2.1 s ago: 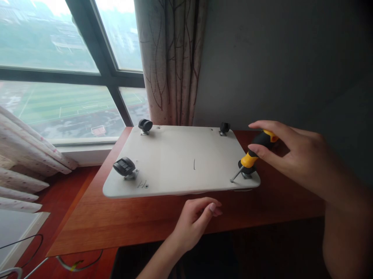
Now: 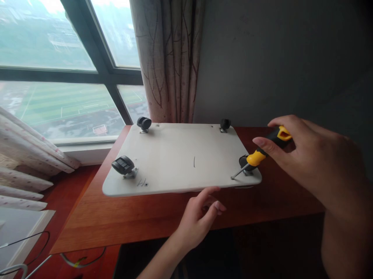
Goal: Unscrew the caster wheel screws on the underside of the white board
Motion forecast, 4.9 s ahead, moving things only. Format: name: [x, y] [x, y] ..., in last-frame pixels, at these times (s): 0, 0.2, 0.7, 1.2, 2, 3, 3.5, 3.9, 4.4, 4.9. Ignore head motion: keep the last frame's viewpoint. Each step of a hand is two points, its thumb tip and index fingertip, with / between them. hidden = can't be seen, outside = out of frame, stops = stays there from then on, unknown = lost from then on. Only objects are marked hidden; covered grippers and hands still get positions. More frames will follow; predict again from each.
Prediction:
yellow and black screwdriver: [262, 152] [261, 152] [263, 151] [266, 155] [272, 157] [270, 154] [272, 155] [273, 155] [280, 159] [281, 160]
left hand: [220, 201]/[223, 191] [220, 202]/[222, 190] [223, 204]/[222, 183] [242, 194]/[233, 175] [236, 191]/[233, 178] [234, 190]/[234, 178] stops
right hand: [258, 141]/[271, 128] [267, 142]/[266, 119] [270, 148]/[265, 122] [275, 152]/[265, 130] [280, 149]/[274, 124] [273, 148]/[273, 123] [277, 147]/[277, 126] [283, 150]/[281, 130] [290, 156]/[284, 135] unknown

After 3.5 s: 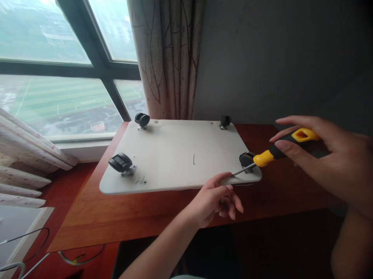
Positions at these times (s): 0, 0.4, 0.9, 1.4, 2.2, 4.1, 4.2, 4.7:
yellow and black screwdriver: [274, 153] [275, 153] [282, 157] [284, 158] [286, 158] [306, 159] [304, 159] [299, 159]
left hand: [233, 187]/[233, 175] [233, 188]/[233, 175] [233, 188]/[233, 176] [233, 187]/[233, 175] [232, 189]/[236, 177] [237, 165]/[228, 172] [241, 162]/[227, 170] [198, 212]/[195, 216]
right hand: [280, 145]/[280, 122] [286, 147]/[284, 127] [293, 153]/[287, 132] unknown

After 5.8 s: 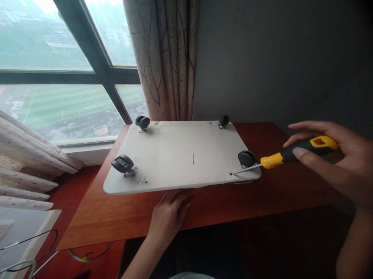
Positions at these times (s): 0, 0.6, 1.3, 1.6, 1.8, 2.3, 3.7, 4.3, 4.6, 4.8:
yellow and black screwdriver: [284, 156] [271, 153] [249, 112] [235, 102] [235, 102] [230, 103] [221, 98] [227, 99] [225, 98] [224, 97]
left hand: [185, 202]/[187, 199] [180, 204]/[185, 197] [179, 202]/[182, 194] [177, 200]/[181, 193] [177, 200]/[180, 194] [177, 202]/[180, 194] [170, 199]/[168, 182] stops
right hand: [293, 149]/[291, 129] [279, 146]/[278, 126] [254, 103]/[258, 90] [238, 92]/[243, 86] [238, 91]/[242, 86] [230, 91]/[236, 91] [222, 88]/[222, 77] [227, 85]/[236, 90] [228, 93]/[223, 85] [220, 85]/[227, 89]

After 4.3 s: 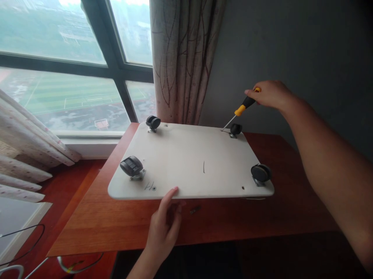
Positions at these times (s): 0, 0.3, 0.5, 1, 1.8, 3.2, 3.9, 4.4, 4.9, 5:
right hand: [245, 93]/[254, 99] [246, 101]/[241, 92] [239, 93]/[245, 97] [242, 101]/[242, 93] [241, 95]/[247, 98] [251, 100]/[251, 90] [247, 100]/[244, 94] [244, 102]/[240, 93] [239, 97]/[243, 81] [239, 93]/[246, 90]

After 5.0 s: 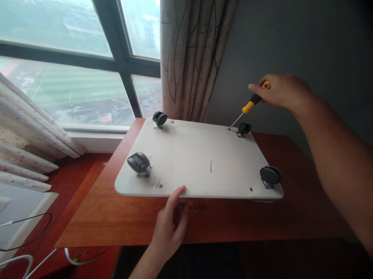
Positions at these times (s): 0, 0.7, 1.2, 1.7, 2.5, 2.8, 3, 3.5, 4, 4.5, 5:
yellow and black screwdriver: [251, 104] [250, 105] [252, 103] [252, 105] [251, 103] [252, 103] [251, 103] [250, 103] [253, 105] [255, 106] [273, 117]
left hand: [183, 209]/[183, 189] [182, 208]/[183, 189] [182, 208]/[184, 189] [182, 209]/[183, 189] [183, 209]/[183, 189] [183, 209]/[183, 189] [182, 209]/[183, 189] [183, 209]/[183, 189] [183, 207]/[183, 188] [204, 217]/[218, 204] [225, 139]/[226, 132]
right hand: [251, 90]/[258, 87] [252, 94]/[254, 85] [255, 91]/[251, 85] [254, 88]/[262, 86] [254, 95]/[253, 82] [255, 92]/[255, 88] [255, 95]/[251, 83] [251, 94]/[253, 79] [258, 94]/[255, 91] [263, 100]/[258, 86] [282, 108]/[283, 102]

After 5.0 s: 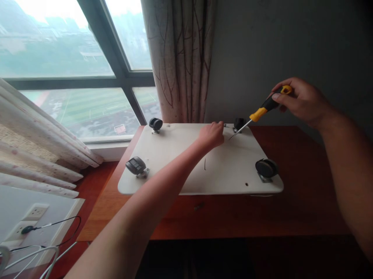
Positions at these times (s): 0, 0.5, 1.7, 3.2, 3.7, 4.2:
yellow and black screwdriver: [263, 109] [268, 119] [263, 125] hidden [116, 163] [117, 163]
small metal screw: [225, 126] hidden hidden [195, 204] stops
left hand: [220, 137]/[222, 129] [226, 120]/[228, 122] [185, 211]/[193, 210] unknown
right hand: [271, 99]/[272, 93] [275, 108]/[274, 101] [271, 114]/[268, 108] [279, 155]/[278, 153] [277, 168]/[271, 161] [277, 168]/[271, 162]

